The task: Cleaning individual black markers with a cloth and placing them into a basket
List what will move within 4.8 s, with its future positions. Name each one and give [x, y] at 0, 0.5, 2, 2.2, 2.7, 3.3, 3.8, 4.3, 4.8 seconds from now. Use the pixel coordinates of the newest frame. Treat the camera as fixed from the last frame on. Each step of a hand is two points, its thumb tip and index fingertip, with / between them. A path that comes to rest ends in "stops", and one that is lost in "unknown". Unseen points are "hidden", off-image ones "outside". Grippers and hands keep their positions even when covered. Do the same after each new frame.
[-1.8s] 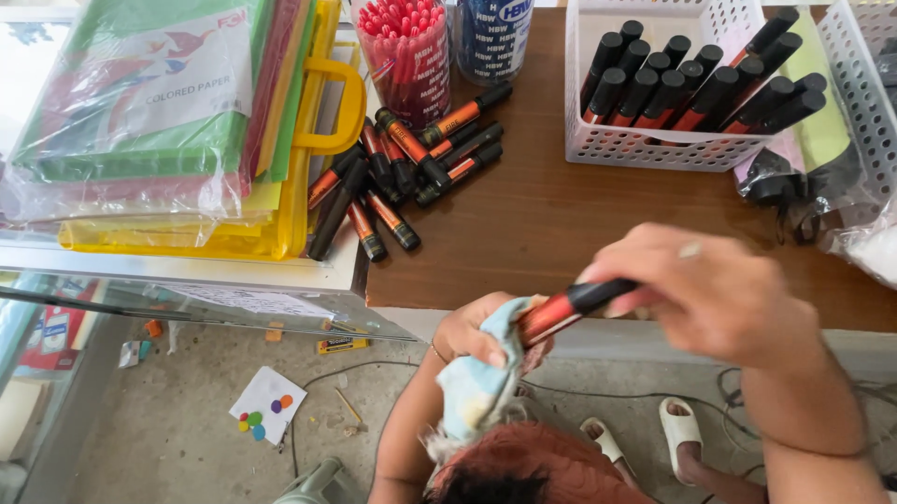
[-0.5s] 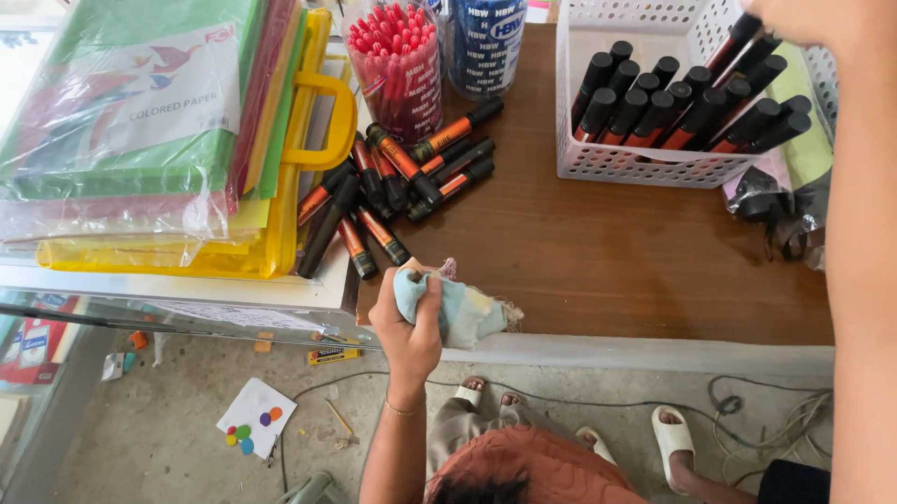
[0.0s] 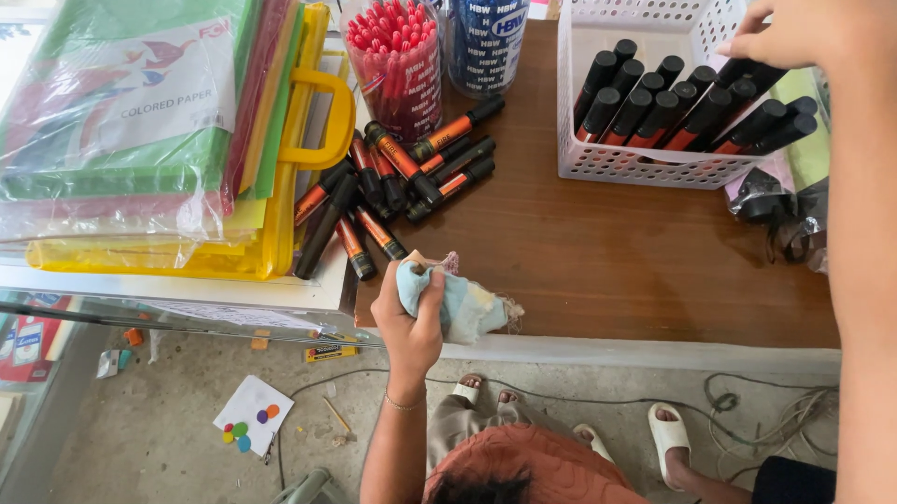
light blue cloth: [457, 301] [459, 300] [526, 260] [554, 289] [530, 297] [507, 283] [544, 300] [516, 337] [493, 333]
black marker with orange label: [402, 161] [402, 161] [544, 234] [582, 264] [547, 246] [607, 265] [561, 302] [554, 320] [533, 311]
left hand: [435, 274]/[431, 276] [444, 274]/[435, 266] [514, 247]/[514, 213] [554, 301]/[544, 254] [518, 277]/[522, 310] [489, 251]/[498, 249] [561, 305]/[560, 293] [531, 326]/[553, 275] [527, 288]/[541, 293]

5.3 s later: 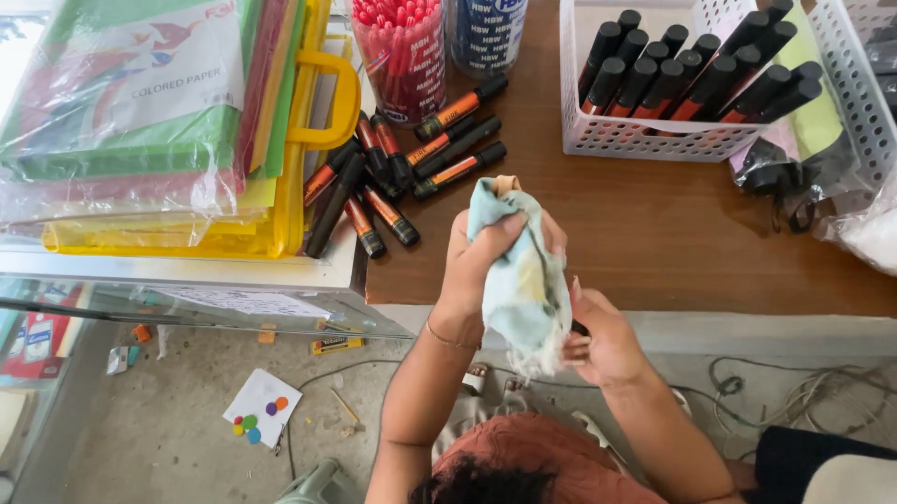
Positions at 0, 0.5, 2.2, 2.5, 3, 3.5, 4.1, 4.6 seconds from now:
light blue cloth: [519, 273] [557, 319] [539, 267] [538, 268] [537, 268] [534, 269] [515, 257] [559, 281]
black marker with orange label: [568, 319] [543, 252] outside [602, 27] [596, 34] [598, 31] stops
black marker with orange label: [461, 108] [461, 108] [461, 108] [461, 108] [461, 108] [461, 108] [460, 113] [575, 220]
left hand: [523, 229]/[544, 256] [538, 289]/[524, 255] [535, 256]/[517, 256] [528, 264]/[518, 245] [525, 261]/[513, 249] [525, 262]/[514, 249] [499, 248]/[487, 235] [568, 262]/[548, 214]
right hand: [574, 283]/[567, 332] [568, 282]/[551, 304] outside outside [588, 2]/outside [524, 1]/outside [492, 108]/[483, 82] [561, 242]/[553, 222]

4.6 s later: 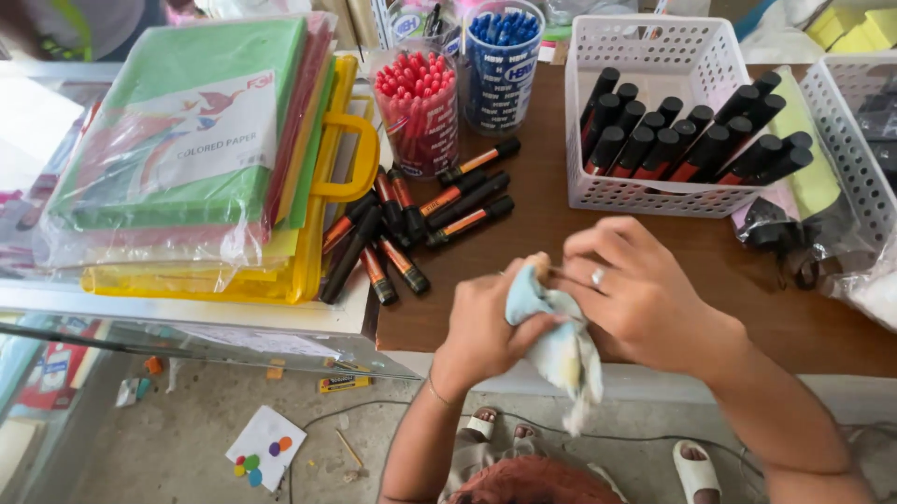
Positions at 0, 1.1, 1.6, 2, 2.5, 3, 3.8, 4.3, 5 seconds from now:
light blue cloth: [555, 333] [562, 323] [568, 361] [528, 291] [505, 277] [527, 314] [561, 337] [567, 367] [556, 356]
black marker with orange label: [568, 277] [604, 277] [607, 273] [565, 286] [561, 320] [563, 373] [602, 345] [561, 320] [655, 314]
left hand: [563, 316]/[545, 268] [542, 284]/[556, 297] [572, 341]/[558, 326] [548, 296]/[528, 235] [486, 246]/[502, 226] [540, 286]/[549, 287] [565, 317]/[563, 281] [572, 324]/[574, 274] [558, 365]/[556, 320]
right hand: [553, 299]/[547, 278] [603, 295]/[573, 270] [624, 278]/[580, 284] [566, 320]/[567, 310] [568, 346]/[551, 349] [567, 358]/[560, 382] [571, 351]/[583, 331] [560, 346]/[569, 336] [708, 313]/[694, 280]

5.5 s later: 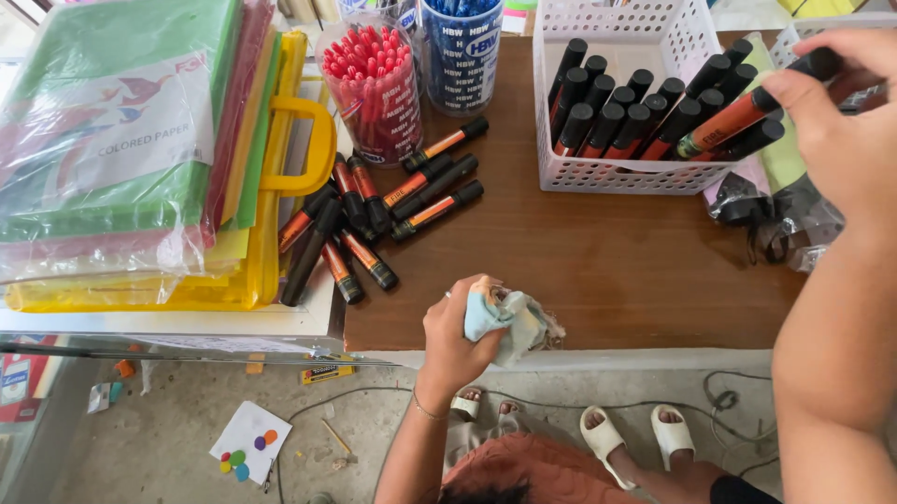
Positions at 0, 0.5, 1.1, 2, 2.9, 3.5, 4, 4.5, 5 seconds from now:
light blue cloth: [509, 321] [510, 321] [511, 323] [512, 324] [405, 335] [548, 325] [546, 361] [526, 296] [505, 306]
black marker with orange label: [750, 108] [701, 133] [690, 138] stops
black marker with orange label: [437, 210] [437, 210] [437, 210] [437, 210] [438, 216] [575, 305] [645, 305] [563, 330] [580, 332]
left hand: [494, 321]/[494, 287] [494, 319]/[497, 290] [498, 320]/[498, 289] [497, 329]/[499, 290] [399, 336]/[343, 339] [554, 324]/[551, 260] [560, 335]/[545, 320] [538, 315]/[522, 260] [518, 290]/[520, 243]
right hand: [778, 70]/[798, 48] [703, 107]/[740, 75] [815, 76]/[814, 70] [765, 77]/[778, 77] [474, 209]/[470, 188] [619, 275]/[579, 269] [654, 321]/[669, 224] [589, 330]/[563, 341] [587, 352]/[556, 313]

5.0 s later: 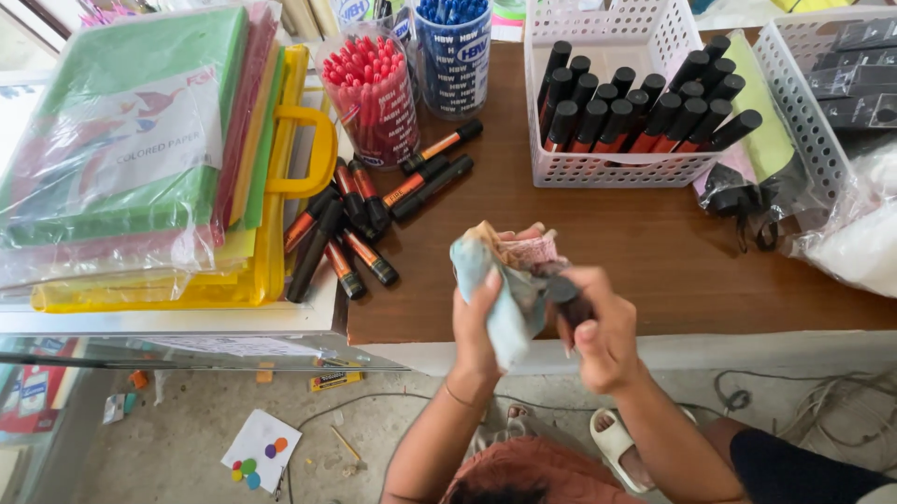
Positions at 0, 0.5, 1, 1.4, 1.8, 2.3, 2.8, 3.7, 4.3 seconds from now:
light blue cloth: [500, 287] [462, 298] [519, 314] [499, 300] [500, 300] [502, 299] [506, 301] [484, 303] [488, 302]
black marker with orange label: [570, 305] [485, 285] [611, 264] [691, 87] [660, 110] [648, 124] [641, 129] stops
black marker with orange label: [649, 92] [649, 92] [649, 92] [649, 92] [649, 92] [649, 92] [627, 103] [605, 113] [620, 54]
left hand: [511, 269]/[514, 228] [483, 295]/[475, 272] [524, 329]/[520, 285] [508, 305]/[497, 273] [510, 304]/[498, 273] [511, 305]/[500, 274] [511, 307]/[503, 274] [489, 300]/[486, 286] [497, 308]/[482, 277]
right hand: [581, 330]/[552, 297] [516, 377]/[497, 306] [642, 266]/[641, 225] [680, 74]/[705, 48] [652, 101]/[665, 70] [650, 106]/[651, 102] [707, 10]/[717, 15] [640, 96]/[611, 96] [651, 51]/[644, 37]

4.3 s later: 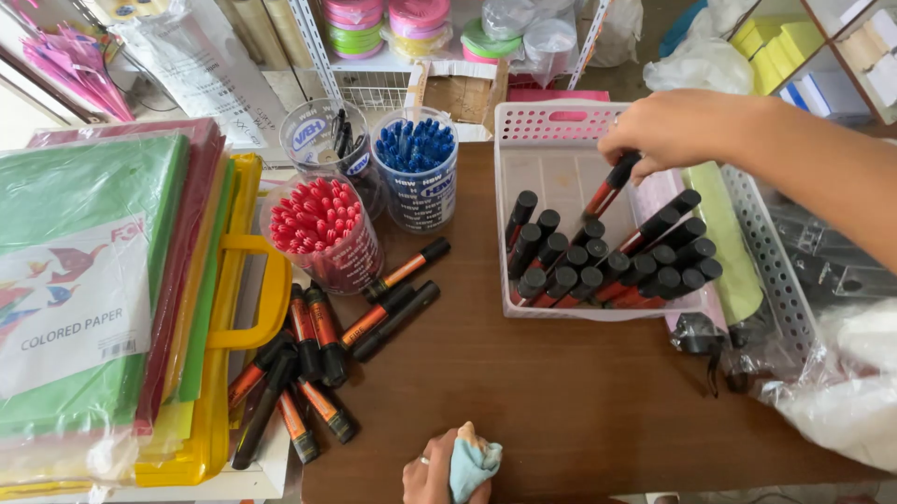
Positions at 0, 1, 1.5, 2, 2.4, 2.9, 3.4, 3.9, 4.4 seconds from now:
light blue cloth: [474, 462] [478, 479] [480, 487] [454, 503] outside outside [429, 475] outside [470, 480]
black marker with orange label: [397, 321] [397, 321] [397, 321] [394, 337] [408, 338] outside outside outside outside
black marker with orange label: [608, 189] [611, 235] stops
left hand: [484, 468]/[466, 431] [481, 488]/[467, 448] [482, 494]/[469, 457] outside/[434, 478] outside/[312, 495] outside [430, 487]/[432, 404] outside [483, 485]/[478, 448]
right hand: [639, 182]/[631, 166] [636, 231]/[598, 212] [644, 224]/[606, 201] [438, 316]/[433, 303] [440, 333]/[445, 312] outside outside outside [545, 492]/outside

